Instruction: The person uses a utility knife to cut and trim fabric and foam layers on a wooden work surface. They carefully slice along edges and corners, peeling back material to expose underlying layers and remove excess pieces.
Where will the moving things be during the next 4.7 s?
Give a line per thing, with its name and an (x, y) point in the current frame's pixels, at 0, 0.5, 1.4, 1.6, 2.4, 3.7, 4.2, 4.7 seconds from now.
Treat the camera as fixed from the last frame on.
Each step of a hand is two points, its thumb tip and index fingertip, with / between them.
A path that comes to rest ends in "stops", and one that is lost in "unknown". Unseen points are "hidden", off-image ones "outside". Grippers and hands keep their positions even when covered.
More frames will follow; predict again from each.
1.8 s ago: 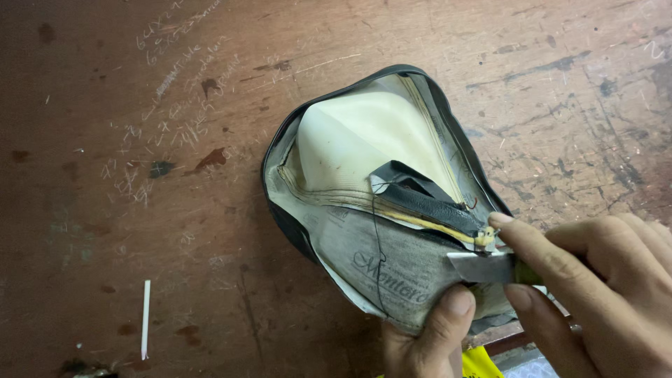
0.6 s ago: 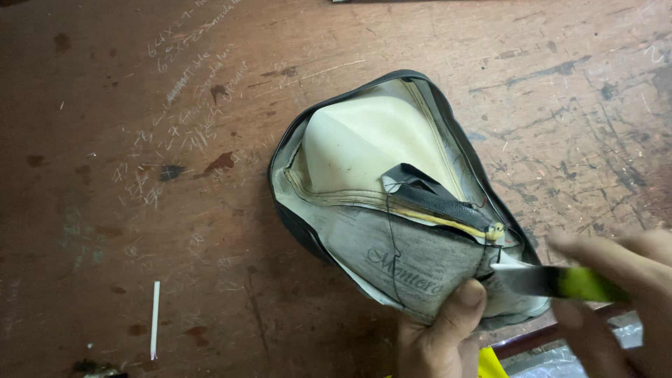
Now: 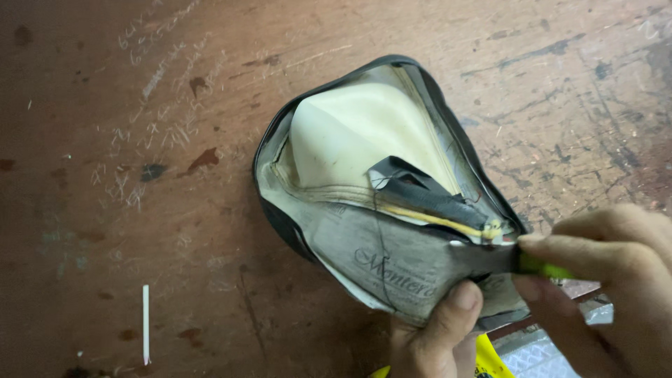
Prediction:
black seat cover with cream and gray lining: (383, 191) (383, 190) (381, 193) (373, 192) (365, 182) (361, 181) (351, 186) (354, 187)
utility knife with yellow-green handle: (517, 260) (550, 261) (536, 282) (469, 261) (454, 284) (419, 210) (410, 225) (402, 227)
left hand: (469, 290)/(452, 232) (469, 289)/(458, 238) (454, 301)/(449, 251) (444, 294)/(430, 245) (396, 297)/(393, 276) unknown
right hand: (508, 281)/(529, 241) (543, 280)/(553, 240) (495, 301)/(496, 222) (477, 277)/(455, 222) (439, 300)/(441, 287) (417, 222)/(405, 220) (409, 233)/(398, 227) (406, 234)/(403, 231)

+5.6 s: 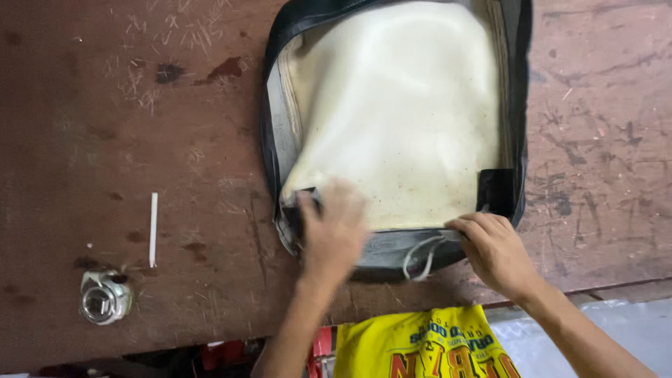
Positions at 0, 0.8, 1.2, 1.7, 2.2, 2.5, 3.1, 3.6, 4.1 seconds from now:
black seat cover with cream and gray lining: (397, 131) (390, 128) (394, 127) (393, 132) (410, 121) (415, 123) stops
utility knife with yellow-green handle: hidden hidden (428, 276) (418, 253) (406, 230) (377, 188) (377, 207) (389, 211) (385, 211)
left hand: (365, 227)/(361, 209) (394, 224)/(389, 219) (401, 213)/(391, 209) (384, 183)/(388, 176) (299, 221)/(290, 214) (357, 223)/(337, 220) (335, 218)/(318, 210) (339, 215)/(338, 207) (338, 223)/(334, 224)
right hand: (466, 243)/(453, 224) (423, 270)/(412, 255) (441, 286)/(422, 267) (462, 313)/(459, 308) (389, 236)/(385, 221) (358, 200)/(359, 182) (373, 209)/(370, 201) (377, 218)/(376, 205) (382, 216)/(375, 209)

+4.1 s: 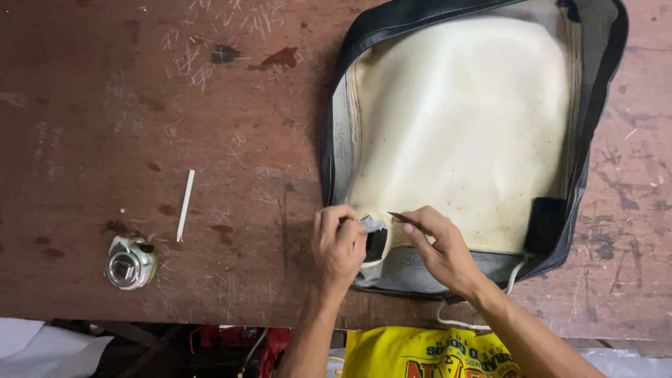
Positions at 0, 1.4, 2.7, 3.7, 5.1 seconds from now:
utility knife with yellow-green handle: (412, 223) (408, 217) (394, 218) (392, 226) (387, 222)
left hand: (362, 227)/(359, 227) (375, 207)/(368, 211) (366, 200)/(373, 205) (364, 204)/(372, 209) (360, 206)/(368, 209)
right hand: (408, 227)/(401, 218) (410, 229)/(405, 215) (405, 244)/(399, 207) (404, 253)/(395, 217) (400, 250)/(391, 214)

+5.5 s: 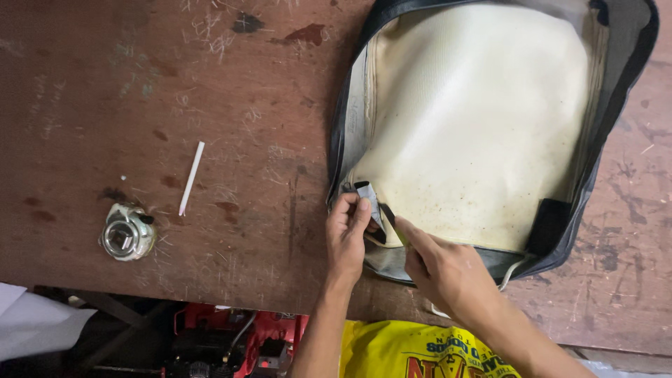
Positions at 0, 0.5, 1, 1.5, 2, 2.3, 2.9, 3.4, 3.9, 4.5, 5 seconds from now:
black seat cover with cream and gray lining: (478, 131) (476, 134) (474, 135) (473, 135) (471, 136) (472, 135) (474, 149) (465, 166) (480, 170) (462, 161) (466, 159)
utility knife with yellow-green handle: (397, 227) (392, 217) (398, 218) (399, 234) (439, 224) (450, 217) (479, 230) (489, 254) (610, 277) (559, 246) (506, 293)
left hand: (366, 201)/(372, 205) (361, 202)/(369, 205) (362, 205)/(368, 208) (359, 209)/(363, 210) (352, 217)/(360, 218) (344, 224)/(316, 207) (361, 230)/(354, 201) (383, 237)/(393, 199) (455, 279)/(468, 221) (438, 283)/(434, 229) (445, 280)/(441, 242)
right hand: (412, 258)/(400, 220) (406, 247)/(397, 207) (413, 248)/(402, 210) (416, 261)/(400, 222) (453, 260)/(448, 221) (456, 239)/(446, 244) (476, 250)/(468, 242) (461, 295)/(483, 246) (573, 279)/(584, 250) (527, 257)/(517, 260) (489, 307)/(506, 280)

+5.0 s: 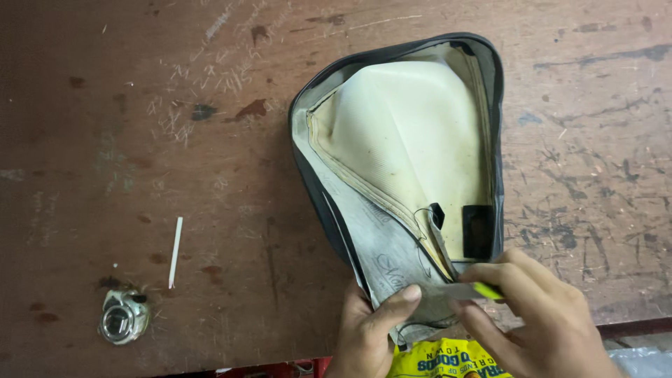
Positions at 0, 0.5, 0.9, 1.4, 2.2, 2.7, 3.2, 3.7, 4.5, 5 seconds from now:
black seat cover with cream and gray lining: (404, 178) (399, 176) (368, 154) (173, 41) (401, 261) (370, 236) (332, 202) (325, 181) (352, 179) (349, 174)
utility knife with yellow-green handle: (475, 290) (518, 268) (530, 272) (531, 287) outside (575, 173) (544, 163) (499, 207) (473, 220) (462, 241)
left hand: (410, 290)/(407, 256) (356, 271)/(374, 253) (241, 128)/(267, 120) (233, 91)/(203, 20) (457, 301)/(449, 263) (493, 305)/(496, 276) (476, 218)/(461, 208) (471, 205)/(462, 188) (478, 185)/(469, 181) (477, 180)/(471, 180)
right hand: (464, 307)/(472, 278) (496, 272)/(498, 263) (512, 288)/(508, 272) (503, 287)/(495, 274) (659, 182)/(619, 170) (554, 175)/(537, 172) (531, 164)/(511, 161) (508, 187)/(484, 181) (494, 173)/(484, 184) (465, 187)/(470, 198)

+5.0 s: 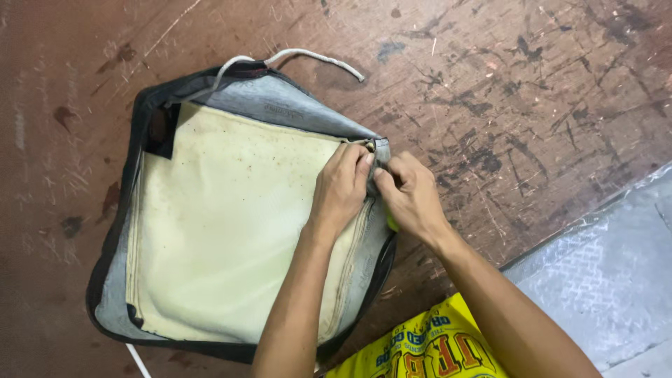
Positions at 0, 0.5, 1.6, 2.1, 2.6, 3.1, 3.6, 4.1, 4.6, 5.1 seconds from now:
black seat cover with cream and gray lining: (239, 215) (239, 211) (239, 211) (236, 210) (235, 216) (240, 234) (230, 227) (232, 233) (234, 240) (240, 242)
utility knife with yellow-green handle: (390, 215) (395, 203) (393, 157) (393, 184) (407, 163) (389, 173) (395, 157) (408, 171) (404, 169) (418, 167)
left hand: (374, 145)/(373, 144) (377, 155)/(375, 151) (349, 148)/(349, 149) (362, 143)/(352, 135) (360, 165)/(357, 143) (348, 198)/(319, 171) (347, 180)/(325, 141) (355, 178)/(352, 162) (344, 175)/(339, 164) (366, 177)/(368, 161)
right hand: (367, 158)/(380, 164) (387, 154)/(384, 166) (356, 145)/(363, 143) (389, 157)/(369, 135) (388, 147)/(385, 136) (377, 150)/(355, 164) (362, 150)/(371, 134) (393, 154)/(382, 171) (389, 164)/(376, 173) (394, 165)/(390, 176)

